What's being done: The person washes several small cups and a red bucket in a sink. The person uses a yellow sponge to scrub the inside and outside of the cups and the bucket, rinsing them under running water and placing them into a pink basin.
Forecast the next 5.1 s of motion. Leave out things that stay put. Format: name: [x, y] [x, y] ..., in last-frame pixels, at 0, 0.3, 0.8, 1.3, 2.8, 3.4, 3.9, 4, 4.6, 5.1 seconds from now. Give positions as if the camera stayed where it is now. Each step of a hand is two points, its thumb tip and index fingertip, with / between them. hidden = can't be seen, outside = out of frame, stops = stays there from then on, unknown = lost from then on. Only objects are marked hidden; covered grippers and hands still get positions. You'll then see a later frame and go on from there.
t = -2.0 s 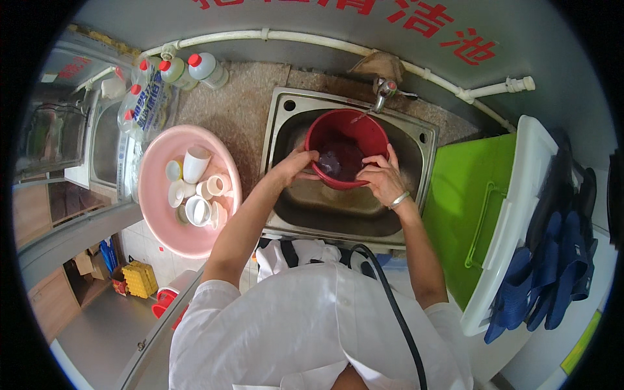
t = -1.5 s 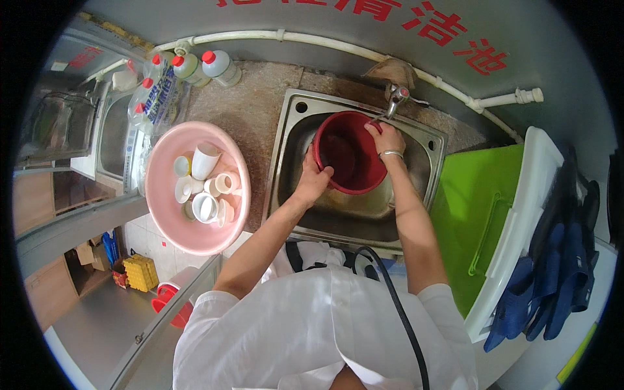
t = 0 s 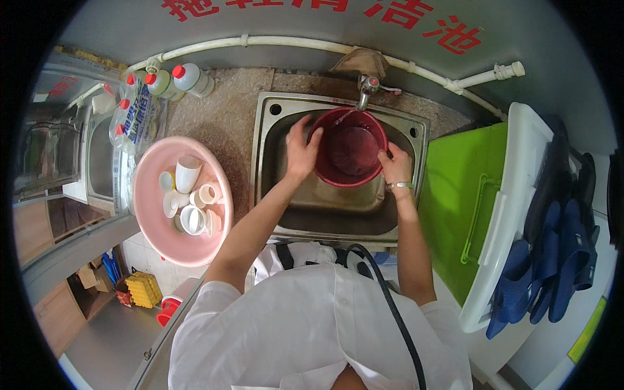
red plastic bucket: [348, 147] [355, 152] [335, 149] [318, 142] [275, 131] [220, 103] [208, 102] stops
white ceramic tea bowl: [193, 219] [193, 219] [193, 219] [193, 219] [195, 221] [199, 213] [194, 214] [188, 217] [336, 140] [346, 122]
white ceramic tea bowl lid: [195, 219] [195, 219] [195, 219] [195, 219] [194, 219] [200, 212] [195, 213] [189, 216] [334, 138] [339, 116]
left hand: [314, 129]/[309, 116] [365, 98]/[369, 105] [303, 155]/[303, 144] [309, 171]/[305, 156] [195, 221]/[185, 213] [211, 221]/[185, 204] [207, 218]/[183, 205] [201, 221]/[177, 210] [345, 162]/[327, 120] [336, 125]/[330, 110]
right hand: [380, 152]/[383, 145] [386, 156]/[390, 146] [361, 124]/[359, 119] [331, 153]/[332, 144] [313, 147]/[312, 137] [235, 131]/[230, 130] [227, 134]/[215, 122] [234, 128]/[224, 111] [355, 133]/[336, 133] [359, 107]/[345, 107]

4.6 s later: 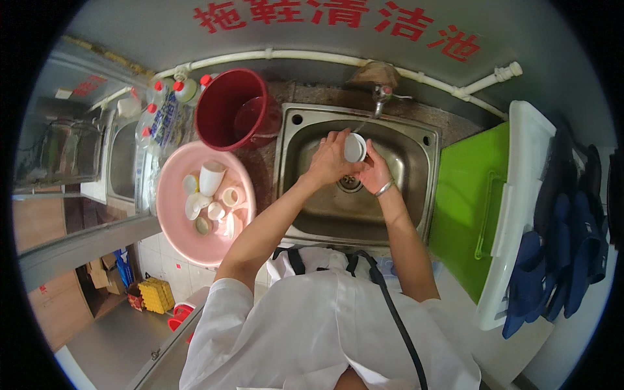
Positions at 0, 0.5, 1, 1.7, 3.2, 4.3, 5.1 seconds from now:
white ceramic tea bowl: [355, 148] [364, 133] [370, 133] [384, 145] [257, 118] stops
white ceramic tea bowl lid: [353, 147] [357, 128] [343, 131] [363, 135] hidden [245, 127] [245, 127]
white ring-shaped strainer stand: [233, 197] [233, 197] [233, 197] [233, 197] hidden [234, 196] [279, 192]
white funnel-shaped tea strainer: [232, 225] [232, 225] [232, 225] [232, 225] hidden [236, 221] [195, 205]
left hand: [363, 168]/[346, 130] [354, 135]/[348, 122] [336, 132]/[335, 128] [349, 137]/[360, 124] [250, 103]/[250, 102] [243, 229]/[237, 229] [201, 220]/[201, 218]
right hand: [372, 142]/[355, 143] [375, 119]/[362, 120] [385, 122]/[373, 121] [377, 155]/[386, 131] [260, 119]/[253, 107] [239, 195]/[242, 195] [294, 195]/[288, 187]

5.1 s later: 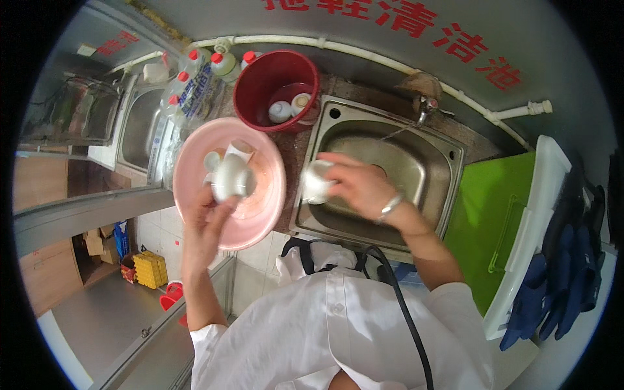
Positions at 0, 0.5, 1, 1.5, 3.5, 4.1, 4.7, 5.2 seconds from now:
white ring-shaped strainer stand: [317, 181] [392, 132] [426, 177] [413, 163] [293, 95] [297, 108] stops
white funnel-shaped tea strainer: [231, 180] [361, 159] [402, 142] [395, 133] hidden [284, 92] stops
left hand: [234, 198]/[234, 196] [356, 170]/[350, 168] [405, 126]/[404, 130] [383, 119]/[392, 124] [300, 92]/[299, 91] [197, 118]/[196, 112] [232, 179]/[228, 177] [230, 177]/[233, 179]
right hand: [334, 187]/[329, 178] [398, 137]/[401, 132] [440, 174]/[428, 168] [424, 158]/[414, 156] [300, 103]/[304, 92] [301, 110]/[301, 105] [258, 196]/[256, 192] [254, 194]/[254, 191]

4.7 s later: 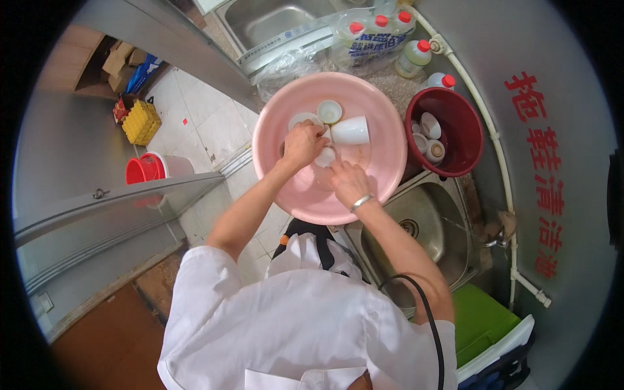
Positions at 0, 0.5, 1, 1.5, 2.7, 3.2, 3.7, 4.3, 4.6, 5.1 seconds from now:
small white teacup: [324, 135] [324, 137] [321, 142] [445, 208] [456, 214] [459, 230] [450, 122] hidden hidden hidden
small white teacup: [325, 157] [325, 156] [358, 184] [467, 226] [462, 227] [457, 240] [483, 200] [436, 121] hidden hidden
left hand: [324, 142]/[320, 135] [322, 137]/[320, 139] [315, 138]/[315, 142] [436, 211]/[436, 203] [460, 209]/[456, 210] [457, 229]/[456, 226] [448, 130]/[444, 123] [422, 129]/[419, 125] [430, 126]/[428, 121] [306, 143]/[301, 135]
right hand: [336, 177]/[335, 172] [325, 168]/[326, 164] [366, 195]/[366, 188] [458, 234]/[460, 229] [467, 230]/[462, 229] [464, 242]/[458, 242] [488, 200]/[483, 202] [440, 126]/[438, 126] [437, 126]/[437, 126] [341, 123]/[342, 117]

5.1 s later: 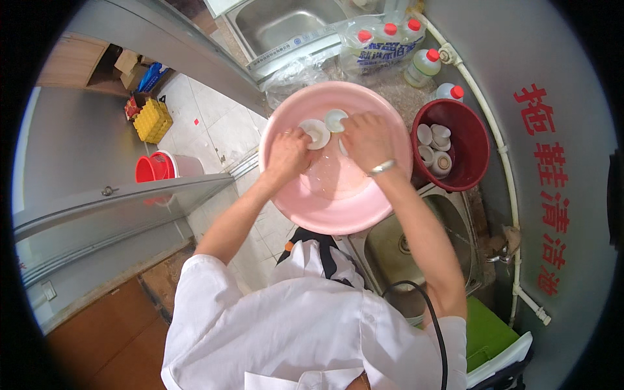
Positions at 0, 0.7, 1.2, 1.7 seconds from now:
small yellow teacup: [336, 121] [357, 147] [464, 239] [461, 223]
white ceramic saucer: [313, 134] [320, 137] [377, 166] [413, 230]
left hand: [313, 151]/[308, 143] [316, 149]/[320, 143] [362, 172]/[361, 167] [414, 214]/[413, 214]
right hand: [348, 133]/[349, 127] [366, 178]/[367, 170] [462, 251]/[464, 247] [476, 232]/[472, 230]

